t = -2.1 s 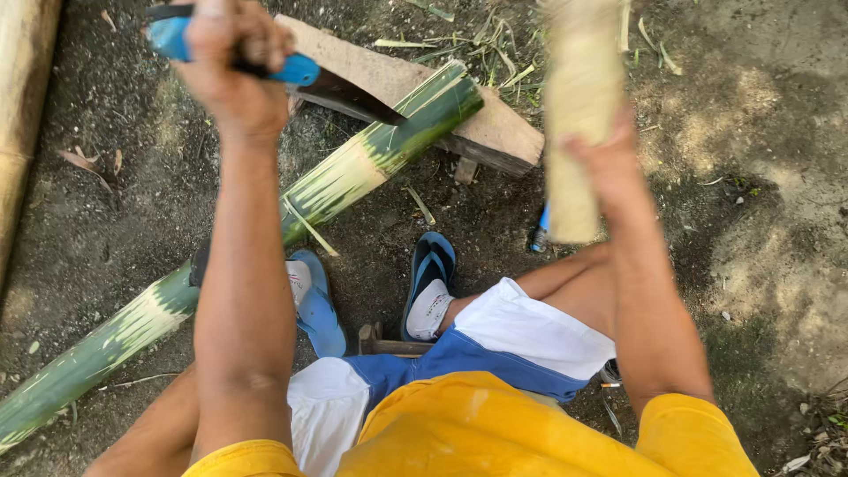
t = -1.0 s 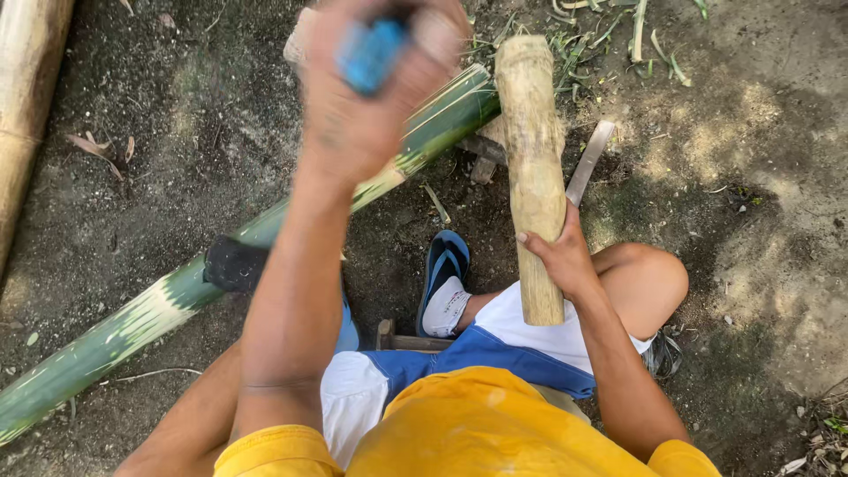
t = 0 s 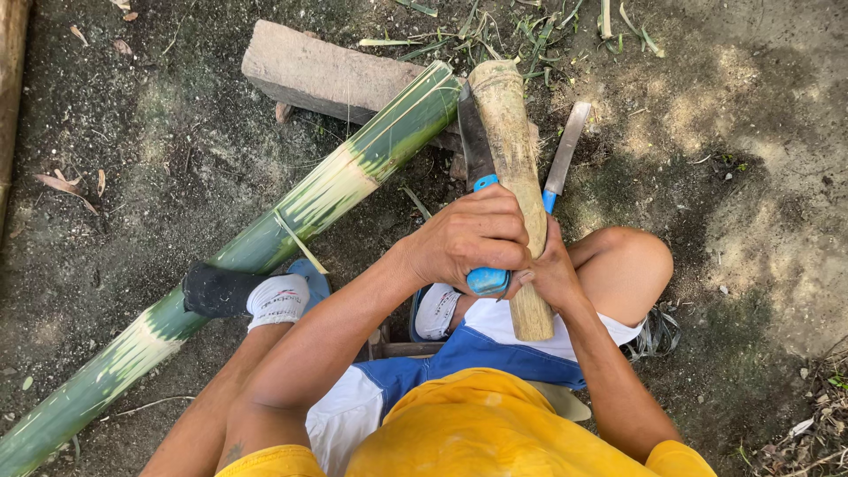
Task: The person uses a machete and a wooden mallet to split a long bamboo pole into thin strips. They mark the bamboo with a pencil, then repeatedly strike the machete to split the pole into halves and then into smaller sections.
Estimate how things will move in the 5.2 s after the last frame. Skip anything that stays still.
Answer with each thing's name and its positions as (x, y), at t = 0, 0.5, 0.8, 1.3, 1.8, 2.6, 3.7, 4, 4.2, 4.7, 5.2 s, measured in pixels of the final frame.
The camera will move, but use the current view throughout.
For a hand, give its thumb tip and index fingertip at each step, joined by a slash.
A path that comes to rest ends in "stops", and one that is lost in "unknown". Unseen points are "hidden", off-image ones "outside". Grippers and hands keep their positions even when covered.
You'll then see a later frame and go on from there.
pointed machete with blue and black handle: (484, 180) (484, 179) (460, 165) (406, 70) (231, 133) (315, 68) (489, 172) (449, 154) (452, 146) (317, 41) (278, 103)
pale wooden club mallet: (517, 192) (515, 191) (639, 135) (426, 153) (619, 55) (510, 175) (526, 193) (644, 134) (608, 77) (518, 102) (341, 203)
left hand: (527, 282)/(517, 266) (524, 277)/(513, 265) (481, 252)/(468, 245) (457, 69)/(448, 78) (90, 106)/(130, 123) (386, 65)/(385, 49) (523, 271)/(538, 253) (457, 218)/(468, 218) (468, 203)/(482, 199) outside (304, 24)/(290, 40)
right hand: (501, 256)/(535, 208) (503, 250)/(537, 207) (612, 188)/(649, 148) (437, 210)/(452, 150) (543, 87)/(578, 50) (502, 237)/(530, 192) (516, 252)/(535, 216) (626, 167)/(656, 135) (593, 89)/(621, 84) (514, 142)/(533, 103) (362, 250)/(373, 189)

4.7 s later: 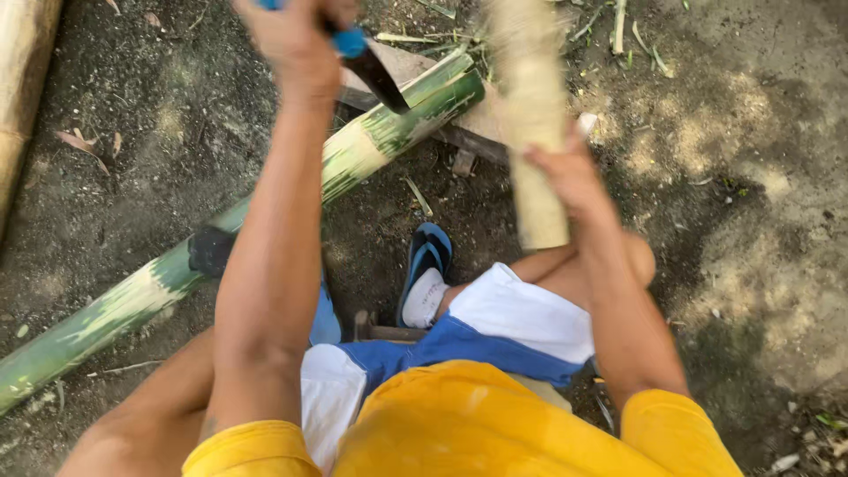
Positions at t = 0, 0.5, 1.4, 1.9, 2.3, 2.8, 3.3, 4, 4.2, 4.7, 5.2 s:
pointed machete with blue and black handle: (347, 42) (304, 99) (521, 155) (527, 168) (487, 145) (489, 148) (286, 91) (321, 58) (462, 116) (538, 175) (526, 175)
pale wooden club mallet: (533, 113) (354, 202) (531, 193) (535, 192) (601, 162) (442, 159) (634, 87) (504, 171) (539, 190) (540, 201) (536, 204)
left hand: outside (336, 25)/(321, 40) (553, 261)/(576, 234) (557, 272)/(578, 252) (507, 188)/(520, 181) (530, 143)/(535, 128) (181, 46)/(201, 61) (375, 28)/(371, 39) (507, 109)/(525, 96) (560, 283)/(586, 264) (551, 281)/(568, 259)
right hand: (527, 151)/(547, 115) (372, 249)/(385, 191) (513, 246)/(520, 224) (519, 246)/(523, 229) (588, 219)/(616, 187) (455, 213)/(458, 168) (618, 95)/(644, 72) (496, 231)/(525, 188) (527, 242)/(559, 207) (524, 257)/(530, 236) (520, 263)/(541, 226)

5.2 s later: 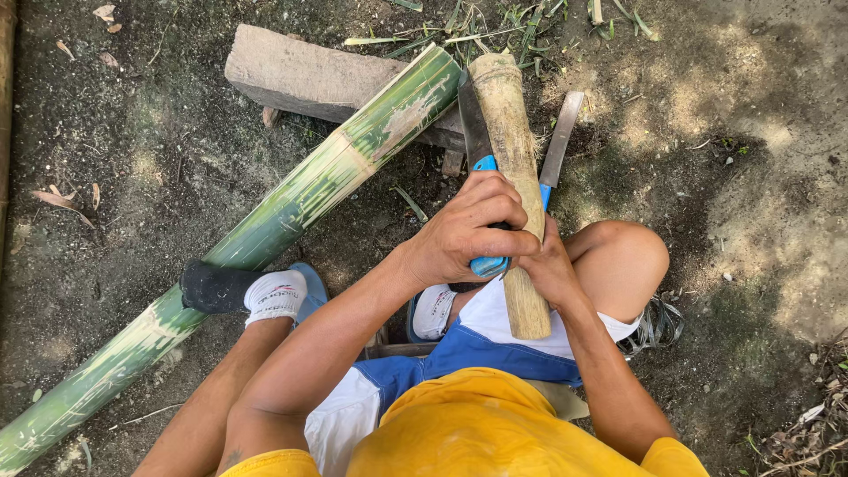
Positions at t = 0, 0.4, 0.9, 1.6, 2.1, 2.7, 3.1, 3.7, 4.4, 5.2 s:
pointed machete with blue and black handle: (485, 164) (404, 108) (422, 102) (261, 89) (256, 91) (502, 161) (498, 161) (466, 143) (249, 49) (179, 77)
pale wooden club mallet: (517, 188) (633, 133) (418, 132) (371, 150) (481, 155) (517, 186) (520, 191) (664, 123) (513, 90) (430, 134)
left hand: (522, 272)/(535, 248) (403, 126)/(403, 128) (460, 87)/(476, 67) (231, 26)/(228, 41) (274, 61)/(267, 29) (525, 270)/(558, 250) (528, 260)/(545, 244) (474, 215)/(489, 212) outside outside
right hand: (505, 251)/(525, 210) (614, 164)/(654, 126) (419, 187)/(432, 135) (394, 201)/(415, 144) (476, 217)/(509, 167) (509, 249)/(513, 231) (506, 251)/(524, 212) (643, 143)/(674, 114) (501, 122)/(530, 78) (435, 199)/(461, 148)

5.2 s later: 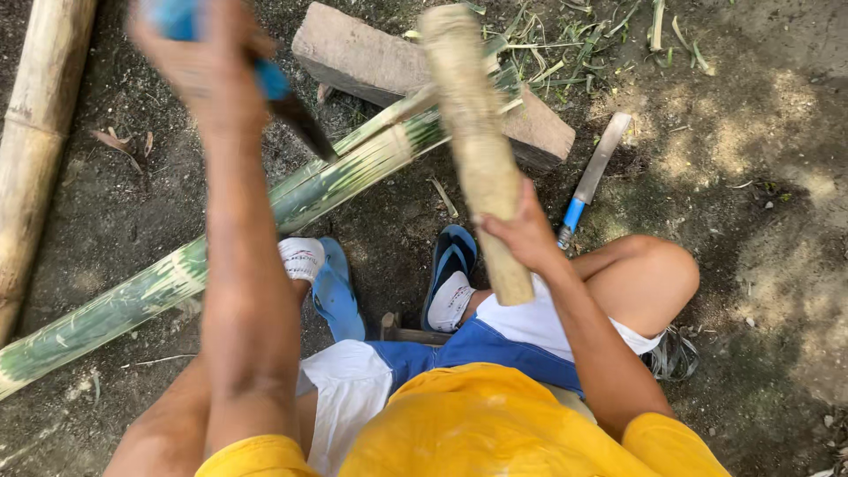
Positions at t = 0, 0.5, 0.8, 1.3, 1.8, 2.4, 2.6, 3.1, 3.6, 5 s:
pointed machete with blue and black handle: (269, 80) (536, 166) (560, 185) (558, 183) (559, 181) (470, 140) (491, 101) (306, 93) (248, 100) (556, 177)
pale wooden club mallet: (480, 156) (549, 205) (550, 208) (548, 206) (552, 206) (654, 99) (472, 156) (672, 97) (421, 173) (551, 210)
left hand: outside (577, 263)/(605, 246) (586, 290)/(620, 276) (584, 292)/(614, 272) (589, 286)/(615, 270) (512, 142)/(521, 133) (529, 107)/(540, 85) (215, 44)/(237, 56) (155, 16)/(171, 35) (576, 287)/(607, 256)
right hand: (477, 220)/(507, 173) (531, 258)/(549, 227) (533, 264)/(551, 232) (533, 264)/(550, 232) (533, 264)/(550, 233) (627, 119)/(668, 86) (471, 211)/(491, 153) (659, 94)/(689, 71) (435, 224)/(456, 169) (523, 258)/(534, 239)

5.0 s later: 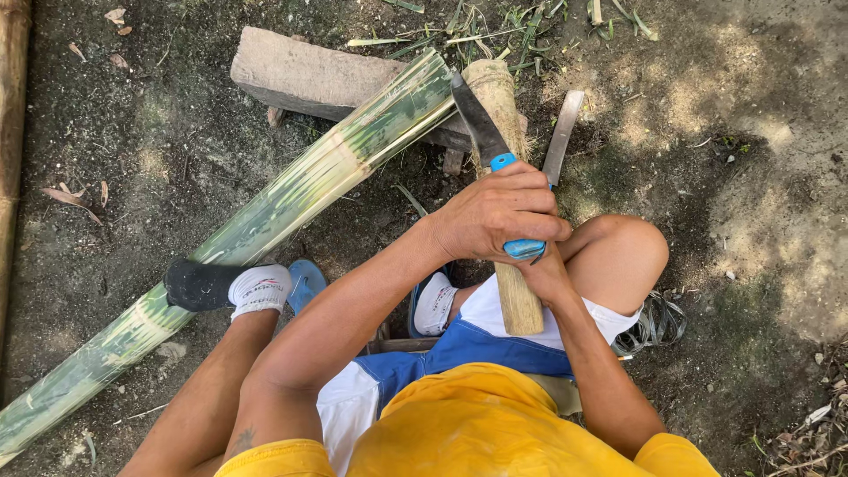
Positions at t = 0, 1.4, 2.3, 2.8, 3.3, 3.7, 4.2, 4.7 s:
pointed machete with blue and black handle: (502, 163) (315, 103) (240, 49) (617, 64) (565, 173) (352, 34) stops
pale wooden club mallet: (506, 196) (598, 85) (504, 96) (633, 103) (613, 173) (625, 172) stops
yellow pencil: hidden hidden hidden (589, 324) (589, 324) (577, 328) (598, 282) (655, 138)
left hand: (539, 269)/(562, 235) (278, 80)/(271, 54) (235, 11)/outside (618, 142)/(651, 141) (531, 226)/(550, 230) (606, 246)/(615, 238) (611, 251)/(627, 238) (555, 137)/(561, 120)
right hand: (498, 247)/(508, 226) (590, 98)/(623, 60) (514, 110)/(525, 71) (603, 135)/(625, 110) (547, 234)/(580, 216) (564, 336)/(566, 339) (574, 297)/(580, 299) (605, 128)/(602, 116)

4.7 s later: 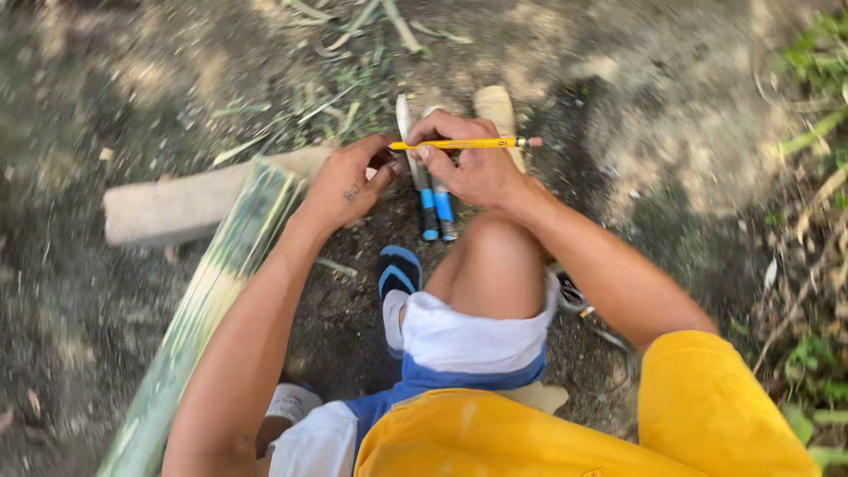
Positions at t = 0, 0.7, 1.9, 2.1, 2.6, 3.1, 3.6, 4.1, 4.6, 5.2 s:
long green bamboo pole: (186, 347) (130, 361) (152, 343) (152, 343) (145, 342) (147, 334) (147, 337) (146, 336) (136, 333) (146, 337)
yellow pencil: (466, 143) (322, 228) (307, 220) (307, 219) (319, 236) (324, 234) (327, 241) (324, 241) (329, 219) (322, 227)
left hand: (398, 169)/(396, 152) (276, 268)/(232, 223) (302, 264)/(245, 231) (303, 264)/(247, 232) (290, 263)/(243, 230) (288, 261)/(239, 229) (275, 263)/(260, 242) (273, 263)/(257, 239) (297, 261)/(237, 218) (289, 260)/(242, 224)
right hand: (424, 150)/(416, 142) (292, 236)/(286, 227) (282, 233)/(283, 225) (282, 233)/(285, 226) (285, 234)/(283, 227) (292, 236)/(292, 234) (295, 237)/(289, 231) (291, 236)/(290, 231) (292, 224)/(293, 217) (289, 230)/(288, 227)

